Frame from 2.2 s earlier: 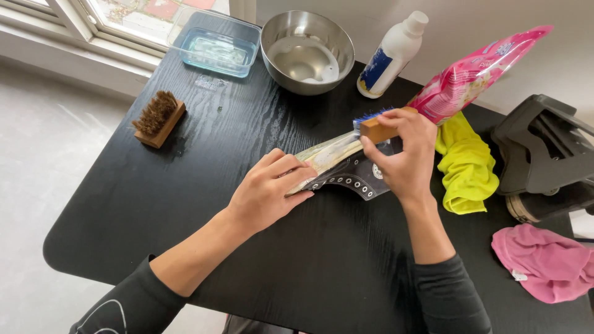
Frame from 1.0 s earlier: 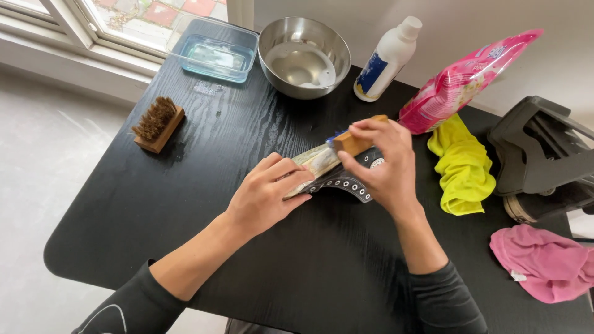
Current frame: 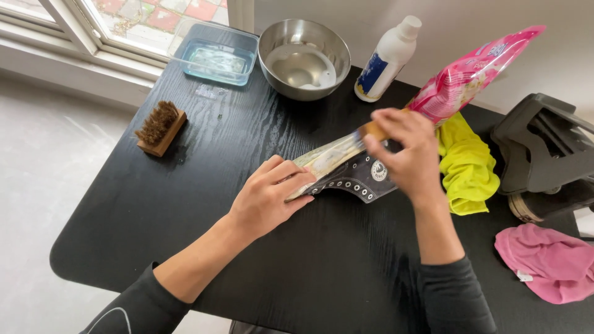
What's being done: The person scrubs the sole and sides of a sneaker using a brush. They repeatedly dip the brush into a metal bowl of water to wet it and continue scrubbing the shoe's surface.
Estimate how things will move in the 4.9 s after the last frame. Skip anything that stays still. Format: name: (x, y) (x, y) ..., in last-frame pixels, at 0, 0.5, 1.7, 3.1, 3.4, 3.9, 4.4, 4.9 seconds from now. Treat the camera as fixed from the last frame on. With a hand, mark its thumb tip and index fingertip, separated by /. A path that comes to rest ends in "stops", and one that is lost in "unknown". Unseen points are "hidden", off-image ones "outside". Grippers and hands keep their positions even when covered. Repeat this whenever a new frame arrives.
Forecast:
wooden brush with blue bristles: (381, 129) (396, 124) (407, 116) (391, 115) (390, 113) (380, 120) (369, 129) (402, 115)
right hand: (364, 137)/(373, 115) (403, 122)/(405, 105) (423, 112)/(413, 115) (390, 117)/(400, 100) (389, 116)/(400, 99) (364, 129)/(374, 109) (357, 130)/(356, 123) (411, 112)/(415, 99)

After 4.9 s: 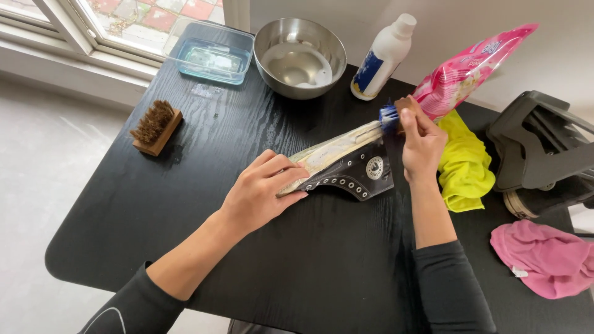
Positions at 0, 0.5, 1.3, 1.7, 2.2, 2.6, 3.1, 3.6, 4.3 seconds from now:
wooden brush with blue bristles: (397, 114) (397, 120) (390, 123) (385, 127) (379, 130) (369, 134) (379, 125) (371, 132) (363, 131)
right hand: (406, 111)/(411, 98) (409, 113)/(408, 110) (391, 124)/(401, 108) (374, 132)/(389, 113) (362, 136)/(373, 120) (346, 144)/(358, 127) (371, 128)/(385, 111) (349, 140)/(360, 122) (345, 137)/(352, 120)

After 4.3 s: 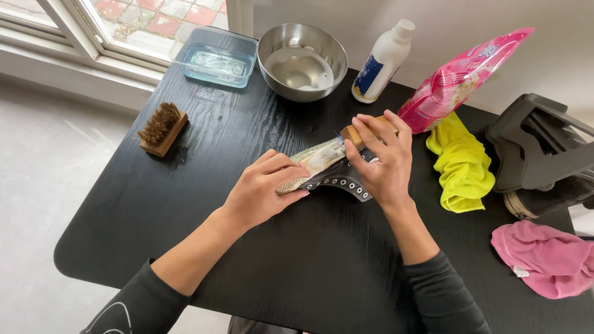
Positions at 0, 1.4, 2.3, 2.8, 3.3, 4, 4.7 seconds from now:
black high-top sneaker: (335, 167) (321, 171) (325, 166) (329, 165) (330, 166) (318, 169) (327, 166)
wooden brush with blue bristles: (364, 132) (335, 150) (345, 149) (355, 137) (355, 133) (330, 147) (349, 135)
left hand: (305, 187)/(311, 173) (302, 188)/(305, 170) (301, 185)/(304, 171) stops
right hand: (346, 138)/(353, 121) (322, 155)/(331, 135) (331, 157)/(342, 139) (339, 145)/(348, 127) (338, 140)/(347, 121) (316, 156)/(326, 133) (334, 142)/(345, 122)

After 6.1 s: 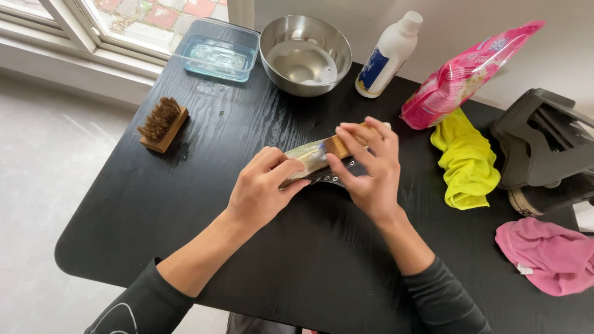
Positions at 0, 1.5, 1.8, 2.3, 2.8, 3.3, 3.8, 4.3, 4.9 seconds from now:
black high-top sneaker: (327, 162) (340, 160) (342, 158) (339, 160) (337, 161) (330, 164) (328, 160) (322, 165) (322, 165)
wooden brush with blue bristles: (347, 141) (403, 120) (401, 114) (385, 123) (371, 135) (355, 141) (360, 143) (348, 145) (345, 141)
right hand: (327, 153)/(338, 130) (409, 114)/(416, 104) (405, 112)/(414, 101) (359, 135)/(380, 109) (346, 155)/(388, 102) (331, 163)/(375, 128) (336, 163)/(381, 147) (327, 166)/(373, 147) (326, 161)/(371, 137)

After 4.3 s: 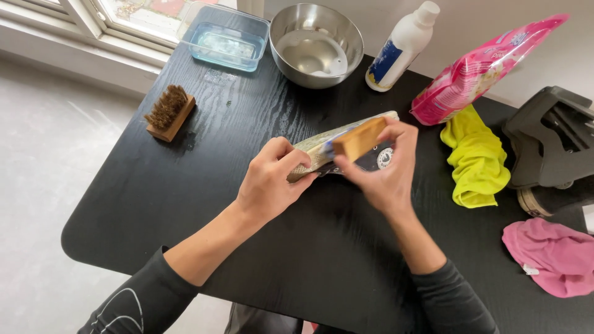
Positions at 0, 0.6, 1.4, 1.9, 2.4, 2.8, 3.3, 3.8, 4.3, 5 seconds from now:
wooden brush with blue bristles: (357, 139) (355, 135) (350, 134) (354, 136) (350, 137) (360, 133) (350, 140) (368, 130) (392, 121) (368, 126)
right hand: (336, 160)/(383, 141) (335, 155)/(382, 131) (329, 159)/(376, 138) (332, 165)/(381, 146) (333, 167)/(382, 150) (337, 159)/(387, 151) (330, 163)/(381, 155) (350, 149)/(397, 145) (368, 137)/(413, 137) (346, 146)/(392, 143)

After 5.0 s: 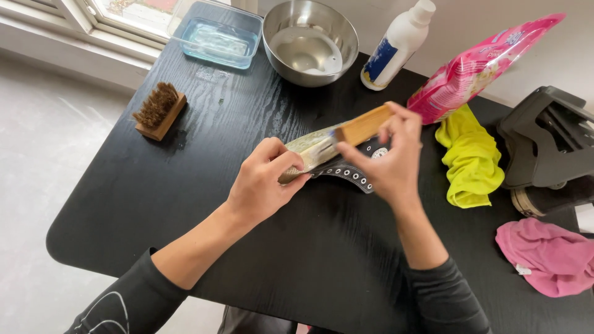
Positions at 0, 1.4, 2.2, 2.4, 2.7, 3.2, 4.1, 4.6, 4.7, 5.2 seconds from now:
wooden brush with blue bristles: (363, 126) (361, 140) (365, 129) (385, 118) (384, 120) (419, 116) (410, 112) (407, 109) (405, 110) (402, 110)
right hand: (340, 146)/(387, 144) (336, 164)/(387, 158) (340, 151)/(387, 151) (359, 135)/(405, 137) (361, 135)/(404, 138) (424, 111)/(445, 130) (417, 112)/(431, 127) (412, 109)/(434, 120) (407, 112)/(432, 123) (400, 115)/(433, 123)

